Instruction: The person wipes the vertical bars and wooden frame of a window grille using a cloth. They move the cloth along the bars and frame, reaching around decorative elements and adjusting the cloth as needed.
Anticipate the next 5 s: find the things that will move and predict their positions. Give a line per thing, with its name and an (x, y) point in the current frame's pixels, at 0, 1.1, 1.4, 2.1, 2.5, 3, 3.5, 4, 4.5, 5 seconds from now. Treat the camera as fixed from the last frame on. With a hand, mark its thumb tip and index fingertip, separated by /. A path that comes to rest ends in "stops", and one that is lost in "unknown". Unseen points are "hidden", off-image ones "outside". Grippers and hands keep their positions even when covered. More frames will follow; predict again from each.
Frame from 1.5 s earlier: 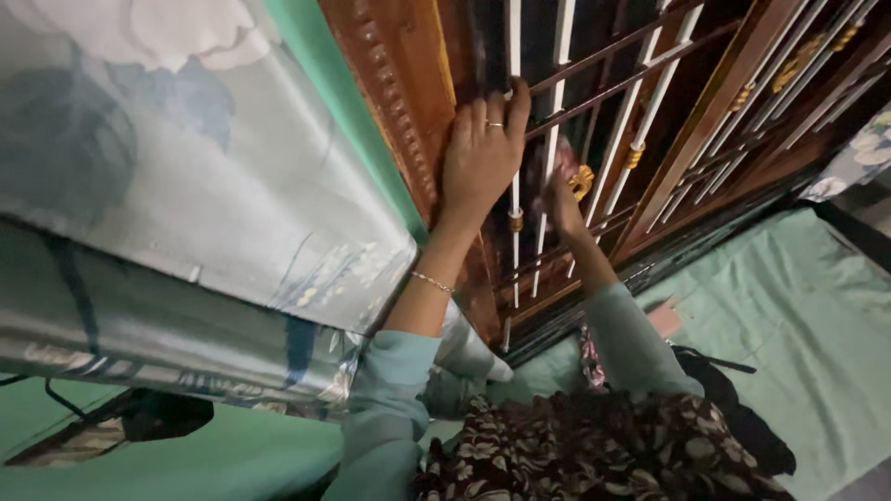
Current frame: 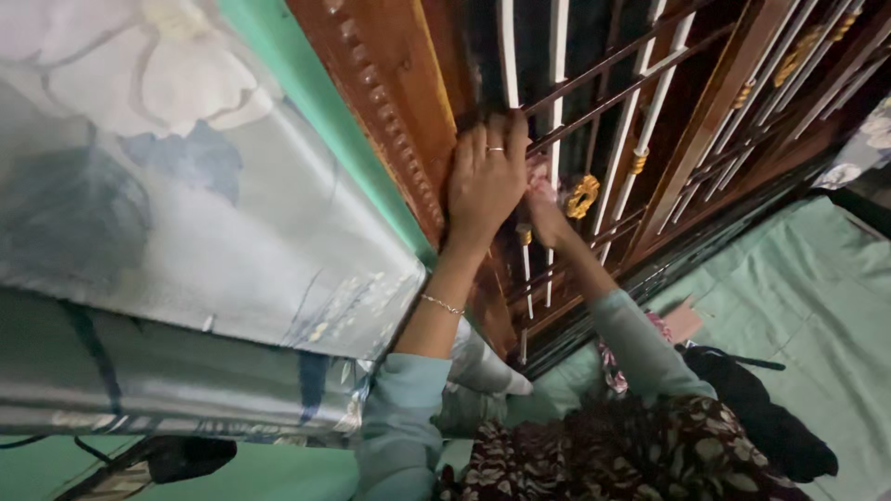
small pink wiping cloth: (537, 178) (664, 168) (632, 217) (585, 104) (543, 123) (540, 118) (613, 110) (608, 9) outside outside
left hand: (519, 146)/(510, 110) (511, 140)/(506, 107) (513, 140)/(502, 116) (512, 135)/(507, 113) (514, 135)/(504, 116) (516, 138)/(508, 118) (516, 135)/(508, 118) (534, 117)/(523, 95) (534, 126)/(523, 98) (533, 130)/(522, 98)
right hand: (538, 172)/(519, 164) (594, 192)/(616, 191) (656, 189)/(645, 178) (620, 134)/(595, 123) (598, 126)/(568, 121) (581, 143)/(558, 124) (553, 162)/(553, 158) (552, 69)/(546, 56) (580, 40)/(576, 29) (570, 45)/(567, 34)

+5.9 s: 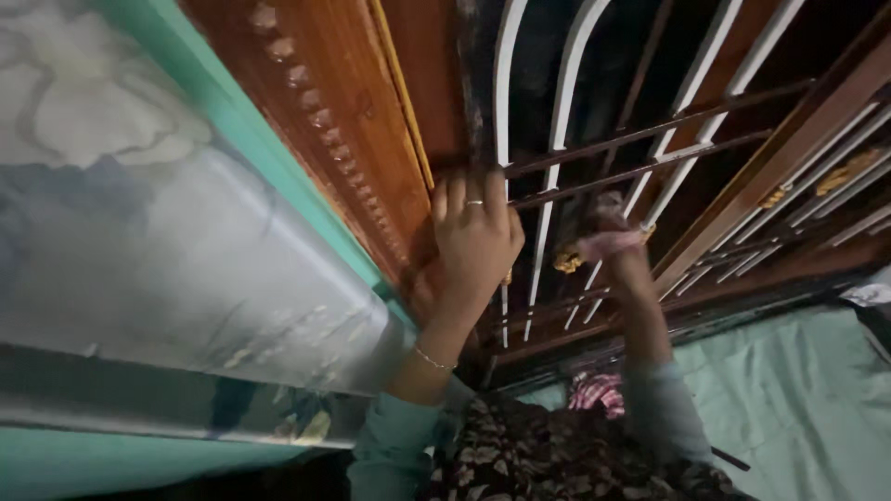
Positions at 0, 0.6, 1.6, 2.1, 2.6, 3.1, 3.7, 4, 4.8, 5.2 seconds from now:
small pink wiping cloth: (610, 234) (538, 109) (525, 70) (558, 48) (606, 120) (605, 114) (604, 108) (602, 102) (600, 113) (615, 54)
left hand: (502, 205)/(495, 175) (498, 201)/(500, 185) (494, 196)/(495, 186) (492, 197)/(494, 177) (496, 204)/(500, 179) (507, 213)/(500, 174) (488, 196)/(494, 174) (489, 206)/(495, 179) (498, 210)/(501, 191) (516, 235)/(508, 195)
right hand: (621, 224)/(608, 215) (517, 122)/(525, 79) (598, 5)/(560, 12) (595, 51)/outside (616, 2)/outside unknown

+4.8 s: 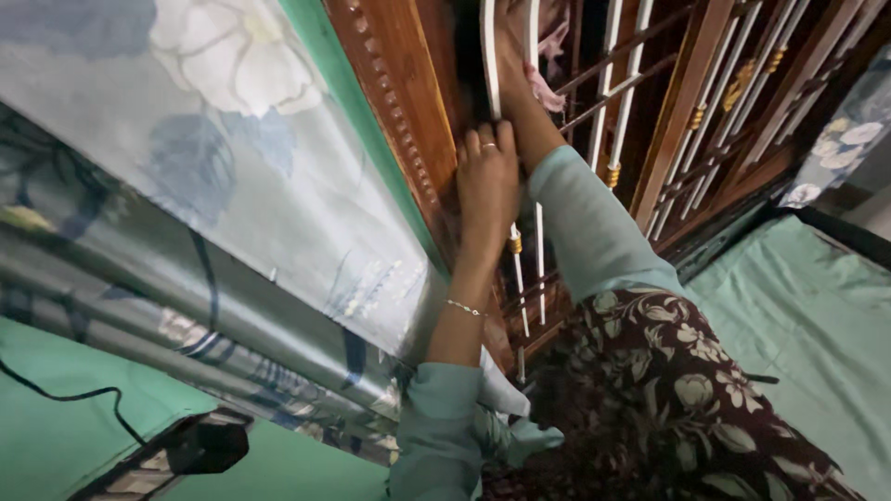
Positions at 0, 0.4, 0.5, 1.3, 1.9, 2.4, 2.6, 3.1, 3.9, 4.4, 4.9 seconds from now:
small pink wiping cloth: (548, 63) (551, 7) (539, 2) (555, 29) outside outside (559, 51) (565, 82) outside outside outside
left hand: (506, 149)/(504, 134) (523, 170)/(508, 139) (512, 169)/(507, 140) outside outside outside outside outside outside outside outside
right hand: outside outside outside outside outside outside outside (530, 29)/(508, 25) (677, 0)/outside outside outside

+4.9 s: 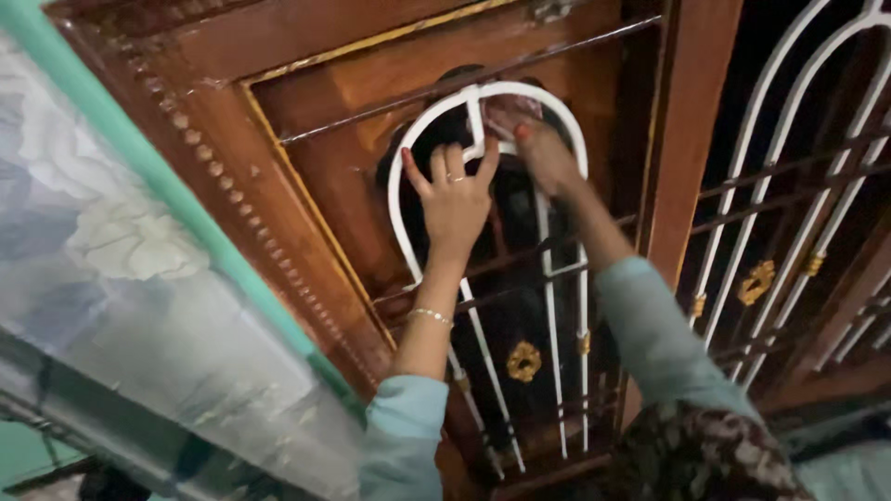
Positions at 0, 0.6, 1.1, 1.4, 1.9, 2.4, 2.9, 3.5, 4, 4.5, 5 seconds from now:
small pink wiping cloth: (510, 117) (512, 121) (530, 118) (554, 132) (548, 184) (529, 207) (516, 220) (525, 212) (517, 210) (526, 213) (556, 223)
left hand: (475, 165)/(489, 134) (480, 176)/(491, 138) (481, 175)/(491, 137) (479, 179)/(489, 136) (479, 182)/(489, 137) (475, 185)/(491, 141) (476, 189)/(487, 142) (474, 183)/(484, 142) (470, 184)/(485, 140) (465, 187)/(478, 143) (476, 206)/(481, 152)
right hand: (515, 124)/(495, 112) (528, 133)/(512, 115) (542, 135)/(526, 134) (544, 138)/(545, 123) (531, 193)/(529, 181) (546, 183)/(520, 204) (548, 182)/(528, 206) (544, 171)/(524, 181) (546, 149)/(502, 167) (543, 154)/(521, 167) (562, 216)/(550, 199)

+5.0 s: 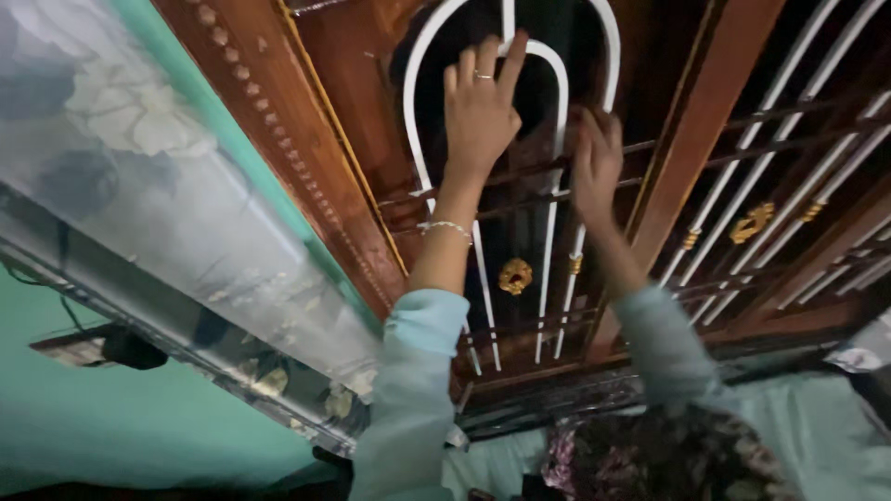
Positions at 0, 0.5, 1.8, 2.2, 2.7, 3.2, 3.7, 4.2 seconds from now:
small pink wiping cloth: (576, 136) (596, 231) (465, 109) (483, 94) (485, 107) (523, 183) (462, 62) (465, 188)
left hand: (497, 94)/(521, 29) (589, 259)/(592, 218) (468, 162)/(458, 134) (441, 145)/(434, 113) (439, 139)/(434, 111) (441, 148)/(411, 105) (434, 149)/(400, 101) (434, 139)/(418, 101)
right hand: (585, 130)/(580, 106) (631, 262)/(625, 248) (478, 73)/(465, 87) (511, 91)/(486, 87) (525, 87)/(512, 70) (482, 215)/(529, 182) (472, 28)/(461, 3) (443, 128)/(433, 127)

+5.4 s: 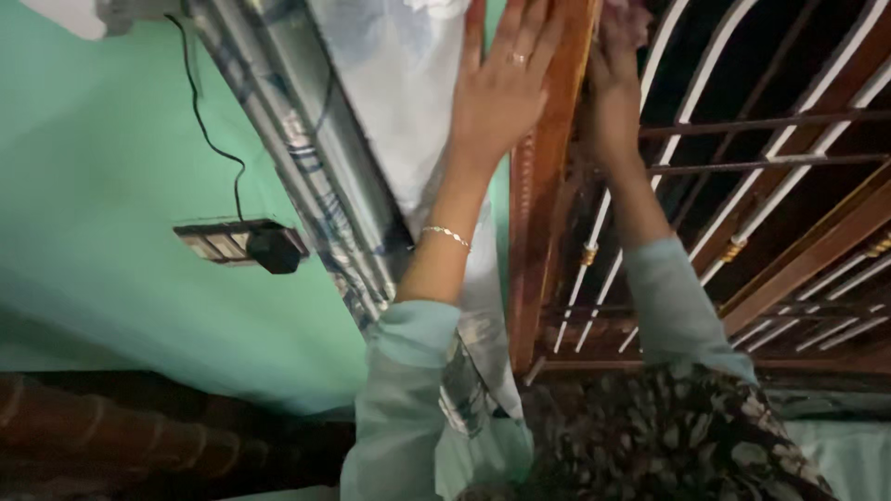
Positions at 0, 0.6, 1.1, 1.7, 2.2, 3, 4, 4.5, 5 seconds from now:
small pink wiping cloth: (625, 22) (616, 59) outside outside outside outside (600, 91) outside outside
left hand: (542, 78)/(561, 16) (533, 79)/(553, 16) (529, 80)/(555, 12) outside outside outside outside outside outside
right hand: (585, 64)/(585, 25) (597, 94)/(590, 51) outside outside outside outside (603, 126)/(587, 92) outside outside

